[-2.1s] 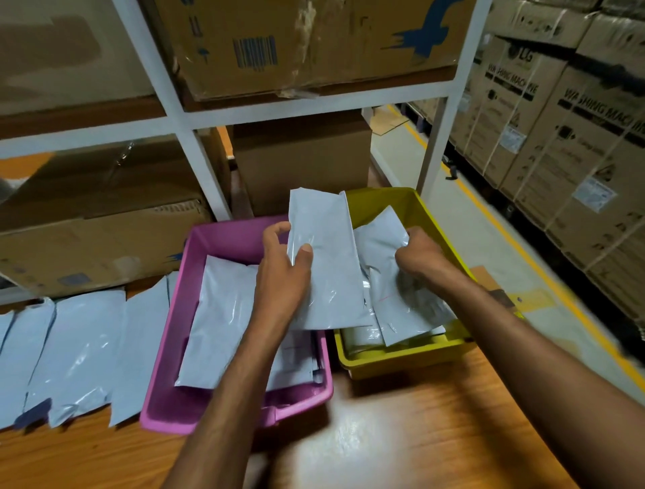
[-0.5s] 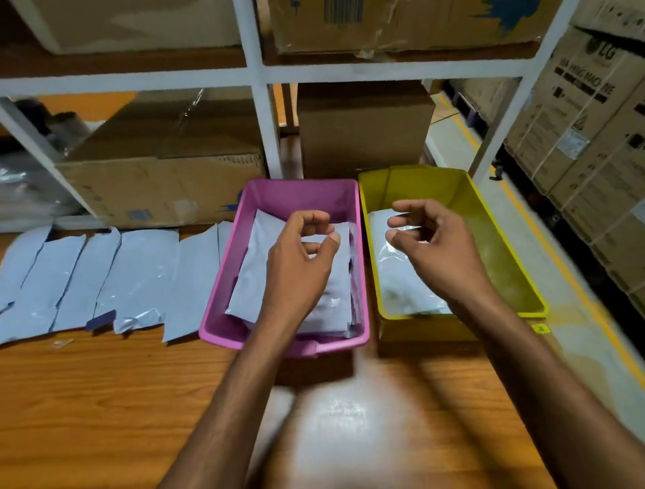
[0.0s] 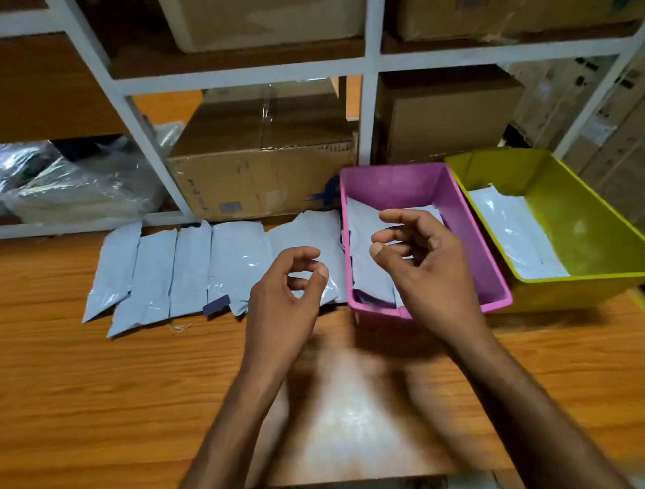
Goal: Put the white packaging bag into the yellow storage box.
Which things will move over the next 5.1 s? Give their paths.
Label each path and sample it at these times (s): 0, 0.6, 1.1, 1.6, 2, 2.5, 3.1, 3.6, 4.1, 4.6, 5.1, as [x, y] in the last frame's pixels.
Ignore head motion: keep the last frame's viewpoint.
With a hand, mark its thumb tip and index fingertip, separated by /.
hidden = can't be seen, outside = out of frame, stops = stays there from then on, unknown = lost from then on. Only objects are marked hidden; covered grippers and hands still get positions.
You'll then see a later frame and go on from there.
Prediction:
white packaging bag: [113, 270] [113, 270] [112, 261] [123, 266] [94, 263] [139, 253] [321, 230] [407, 225] [377, 218] [435, 210] [516, 218]
white packaging bag: [147, 282] [147, 282] [147, 282] [143, 283] [140, 277] [202, 244] [414, 230] [484, 223] [478, 217] [510, 208] [543, 224]
left hand: [312, 266]/[308, 253] [140, 292]/[139, 291] [102, 271]/[90, 271] [125, 274]/[95, 277] [98, 260]/[93, 263] [112, 236]/[124, 233] [301, 196]/[304, 196] [399, 197]/[383, 192] [371, 189]/[353, 182] [428, 180]/[413, 170] [516, 199]/[482, 167]
right hand: [365, 250]/[368, 223] [218, 275]/[229, 257] [186, 260]/[195, 245] [133, 278]/[160, 264] [132, 270]/[151, 255] [182, 233]/[201, 213] [417, 214]/[427, 194] [504, 206]/[505, 183] [499, 198]/[502, 177] [545, 188]/[543, 170] [584, 202]/[571, 178]

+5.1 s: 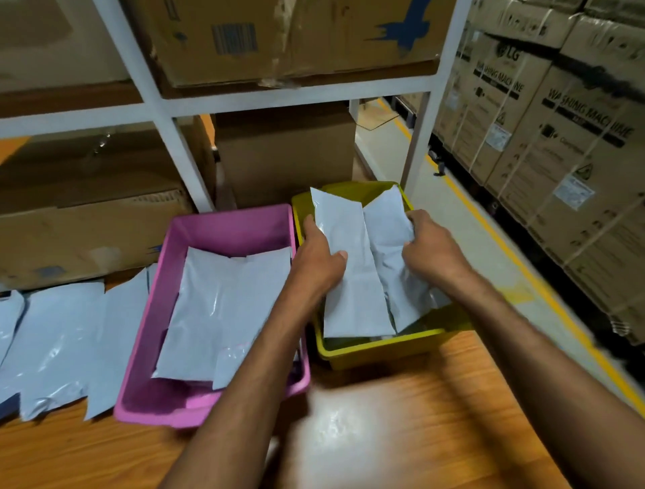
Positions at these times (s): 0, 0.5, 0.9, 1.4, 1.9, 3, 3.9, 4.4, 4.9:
white packaging bag: [350, 267] [355, 282] [347, 274] stops
white packaging bag: [55, 345] [55, 345] [55, 345] [55, 345] [55, 345] [54, 343] outside [139, 303] [206, 307]
white packaging bag: [116, 341] [116, 341] [116, 341] [116, 341] [116, 341] [124, 331] [39, 332] [249, 304] [257, 311]
left hand: [345, 248]/[315, 213] [337, 291]/[336, 247] [344, 265]/[338, 236] [295, 292]/[296, 276] [151, 342]/[147, 321] [51, 350]/[7, 335] outside [116, 275]/[95, 243] [186, 312]/[193, 282]
right hand: [415, 245]/[407, 217] [399, 264]/[389, 239] [396, 259]/[387, 239] [355, 295]/[350, 284] [230, 325]/[223, 313] [108, 355]/[132, 308] [17, 316]/[44, 290] [238, 285]/[259, 257] [265, 307]/[261, 282]

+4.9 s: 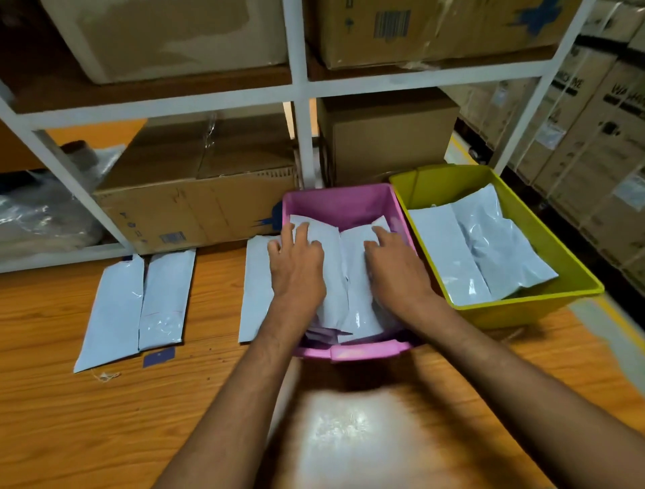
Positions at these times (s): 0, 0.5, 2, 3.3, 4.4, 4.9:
white packaging bag: [113, 314] [113, 314] [130, 307] [207, 281] [296, 264] [332, 262]
white packaging bag: [166, 298] [166, 298] [161, 299] [288, 269] [362, 270] [377, 255]
left hand: [309, 274]/[313, 248] [313, 264]/[298, 236] [131, 305]/[79, 300] [180, 262]/[164, 247] [275, 240]/[264, 229] [290, 239]/[271, 223]
right hand: [382, 272]/[374, 250] [358, 268]/[362, 236] [151, 301]/[183, 290] [296, 265]/[315, 249] [370, 269]/[366, 247] [337, 244]/[352, 232]

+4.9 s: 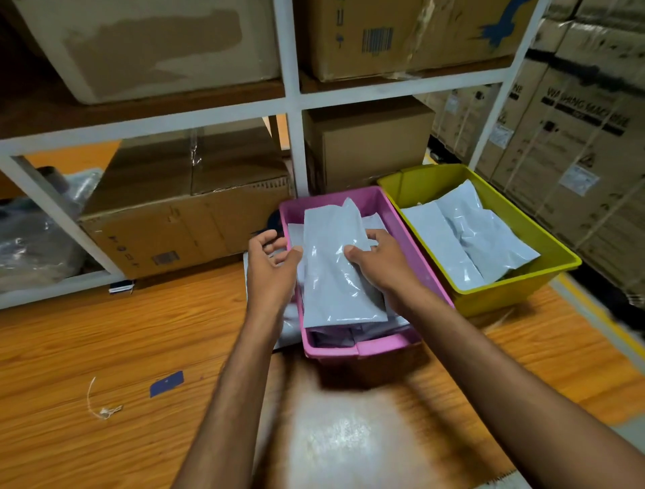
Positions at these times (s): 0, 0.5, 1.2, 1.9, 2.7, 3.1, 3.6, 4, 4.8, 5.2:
white packaging bag: [339, 264] [331, 274] [325, 276] stops
white packaging bag: [286, 318] [286, 318] [286, 318] [258, 292] [196, 281] [201, 275] [362, 280] [483, 220] [376, 243] [373, 247]
left hand: [299, 245]/[278, 231] [284, 256]/[276, 243] [228, 328]/[223, 321] [214, 313]/[215, 306] [172, 287]/[169, 274] [148, 295]/[151, 280] [285, 286]/[287, 275] [408, 258]/[407, 251] [316, 251]/[311, 246] [315, 252]/[313, 246]
right hand: [344, 245]/[355, 233] [335, 263]/[342, 238] [252, 352]/[247, 336] [253, 314]/[275, 296] [183, 305]/[216, 262] [205, 314]/[223, 273] [370, 281]/[380, 257] [493, 210]/[505, 193] [386, 236]/[385, 209] [391, 246]/[376, 229]

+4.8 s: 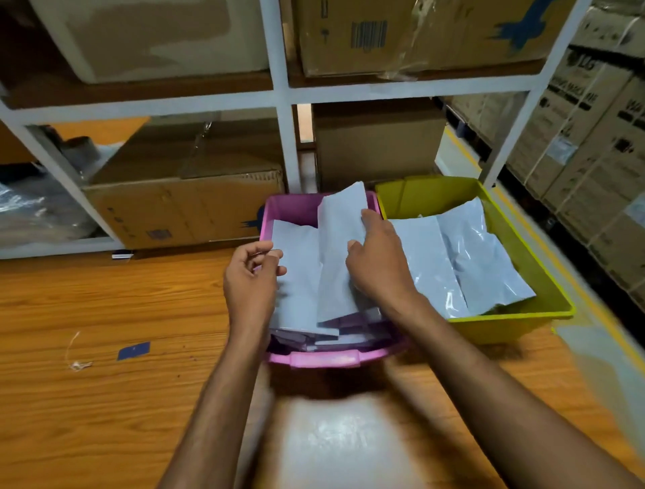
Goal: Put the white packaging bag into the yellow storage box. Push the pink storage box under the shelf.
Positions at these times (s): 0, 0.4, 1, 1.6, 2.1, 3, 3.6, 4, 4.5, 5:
pink storage box: [328, 280] [328, 280] [328, 280] [325, 276] [300, 321] outside outside outside outside outside
white packaging bag: [344, 252] [339, 255] outside stops
left hand: [274, 250]/[270, 244] [271, 251]/[271, 245] [252, 281]/[253, 259] [227, 283]/[224, 271] [143, 346]/[151, 332] outside outside outside outside outside
right hand: [352, 247]/[360, 218] [355, 258]/[345, 237] [381, 283]/[382, 264] [372, 296]/[375, 263] [323, 396]/[324, 354] outside outside outside outside outside

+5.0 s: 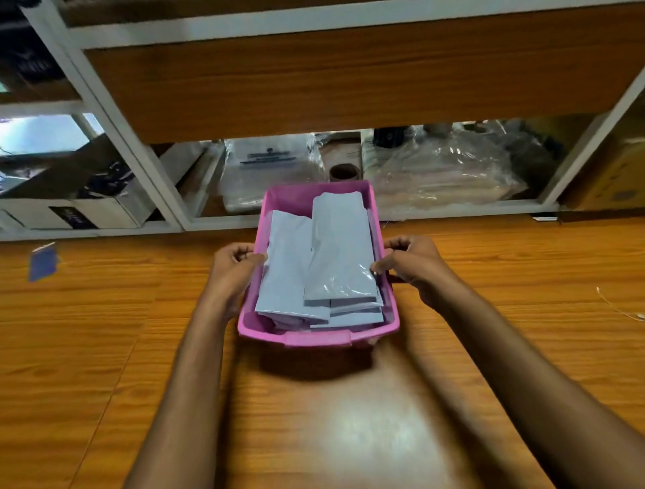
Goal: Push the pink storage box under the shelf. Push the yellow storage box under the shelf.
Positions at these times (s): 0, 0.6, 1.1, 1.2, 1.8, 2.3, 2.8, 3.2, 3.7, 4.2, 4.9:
pink storage box: [319, 264] [314, 254] [297, 250] [295, 253] [304, 249] [293, 250] [293, 250] [293, 250] hidden hidden hidden
left hand: [264, 252]/[262, 249] [261, 240]/[256, 238] [242, 237]/[239, 234] [241, 239]/[238, 237] [251, 245]/[238, 235] [349, 337]/[331, 313] outside outside outside outside outside
right hand: [377, 271]/[376, 253] [366, 255]/[362, 236] [353, 251]/[349, 236] [348, 254]/[344, 240] [354, 248]/[365, 231] [438, 363]/[458, 327] outside outside outside outside outside

